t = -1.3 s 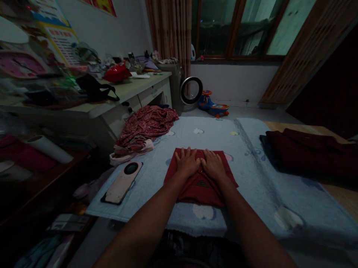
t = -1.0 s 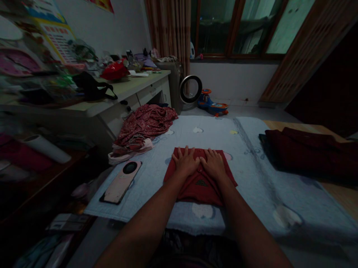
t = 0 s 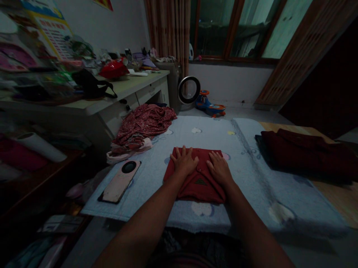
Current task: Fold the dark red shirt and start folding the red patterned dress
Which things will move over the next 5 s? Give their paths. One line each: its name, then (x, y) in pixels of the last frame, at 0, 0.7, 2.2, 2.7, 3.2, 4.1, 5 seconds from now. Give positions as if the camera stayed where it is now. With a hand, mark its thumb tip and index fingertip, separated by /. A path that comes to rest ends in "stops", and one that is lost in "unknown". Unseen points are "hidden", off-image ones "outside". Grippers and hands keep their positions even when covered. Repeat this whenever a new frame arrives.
right hand: (208, 162)/(209, 154) (211, 165)/(214, 156) (204, 160)/(209, 153) (203, 159)/(204, 152) (204, 160)/(205, 152) (204, 162)/(208, 154) (216, 167)/(220, 159)

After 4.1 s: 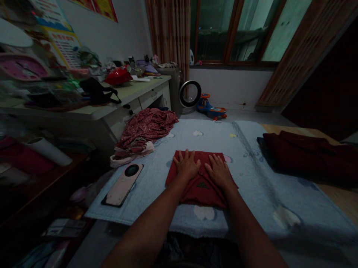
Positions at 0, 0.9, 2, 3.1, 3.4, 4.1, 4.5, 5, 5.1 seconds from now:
left hand: (198, 161)/(193, 152) (198, 161)/(193, 152) (198, 161)/(199, 153) (200, 164)/(191, 153) (199, 164)/(190, 153) (197, 163)/(190, 153) (182, 167)/(178, 158) (178, 169)/(173, 161) (179, 169)/(178, 166)
right hand: (206, 165)/(210, 156) (218, 170)/(222, 162) (206, 163)/(206, 155) (206, 163)/(211, 156) (208, 166)/(212, 157) (219, 171)/(221, 163) (222, 172)/(222, 164) (223, 166)/(226, 157) (222, 166)/(223, 160)

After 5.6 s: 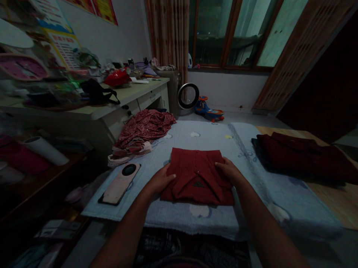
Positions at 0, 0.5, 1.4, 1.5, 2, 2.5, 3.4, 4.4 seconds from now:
dark red collared shirt: (197, 176) (204, 172) (202, 174) (201, 174) (201, 173) (198, 173) (196, 174) (200, 176)
left hand: (175, 175)/(179, 164) (181, 157)/(182, 151) (172, 172)/(170, 170) (176, 175)/(175, 173) (193, 173)/(187, 163) (189, 151)/(190, 149) (167, 168)/(161, 163) (179, 159)/(179, 156)
right hand: (215, 164)/(212, 160) (226, 165)/(228, 160) (213, 153)/(216, 150) (211, 152)/(214, 149) (206, 152)/(208, 155) (219, 167)/(216, 170) (216, 157)/(217, 158) (225, 172)/(222, 169)

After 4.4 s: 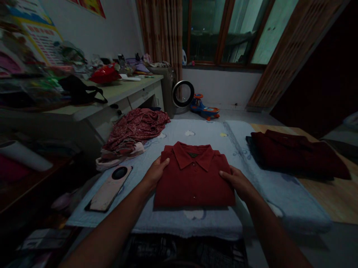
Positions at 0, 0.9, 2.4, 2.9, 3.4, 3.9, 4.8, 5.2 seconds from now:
left hand: (172, 160)/(173, 156) (212, 174)/(210, 163) (210, 173)/(208, 162) (195, 173)/(198, 165) (186, 155)/(188, 150) (188, 155)/(189, 154) (182, 157)/(186, 157) (184, 156)/(186, 157)
right hand: (219, 172)/(216, 168) (212, 159)/(213, 160) (211, 167)/(211, 157) (203, 164)/(199, 157) (201, 153)/(199, 149) (200, 154)/(199, 156) (204, 160)/(199, 158) (198, 156)/(198, 161)

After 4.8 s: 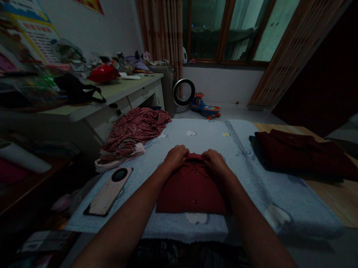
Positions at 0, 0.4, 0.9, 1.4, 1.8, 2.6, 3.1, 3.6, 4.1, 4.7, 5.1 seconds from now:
left hand: (184, 158)/(187, 158) (186, 157)/(188, 158) (188, 160)/(190, 159) (188, 158)/(189, 158) (187, 154)/(185, 158) (186, 153)/(183, 151) (194, 162)/(197, 158) (192, 159)/(196, 158) (179, 154)/(182, 152) (178, 153)/(181, 152) (176, 149)/(180, 148)
right hand: (206, 161)/(201, 159) (200, 157)/(200, 161) (197, 156)/(197, 159) (203, 161)/(202, 159) (203, 155)/(205, 155) (207, 156)/(209, 151) (197, 157)/(193, 157) (196, 159)/(194, 157) (188, 163)/(185, 161) stops

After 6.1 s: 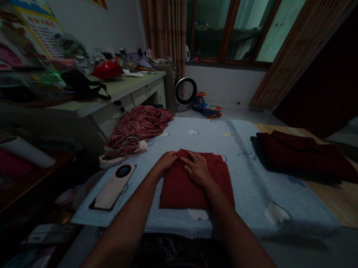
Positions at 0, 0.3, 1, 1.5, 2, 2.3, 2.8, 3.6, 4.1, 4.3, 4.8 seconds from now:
left hand: (176, 159)/(181, 159) (176, 158)/(178, 160) (175, 156)/(173, 160) (176, 165)/(178, 164) (181, 175)/(180, 163) (180, 171)/(178, 160) (182, 171)/(184, 167) (178, 167)/(178, 160) (185, 166)/(187, 161) (201, 173)/(203, 163) (208, 183)/(208, 170)
right hand: (186, 166)/(182, 158) (185, 166)/(183, 158) (185, 165)/(183, 158) (186, 166)/(183, 158) (186, 166)/(183, 158) (186, 166)/(183, 158) (186, 166)/(184, 159) (186, 166)/(183, 158) (190, 163)/(185, 154) (211, 162)/(204, 151) (214, 179)/(214, 167)

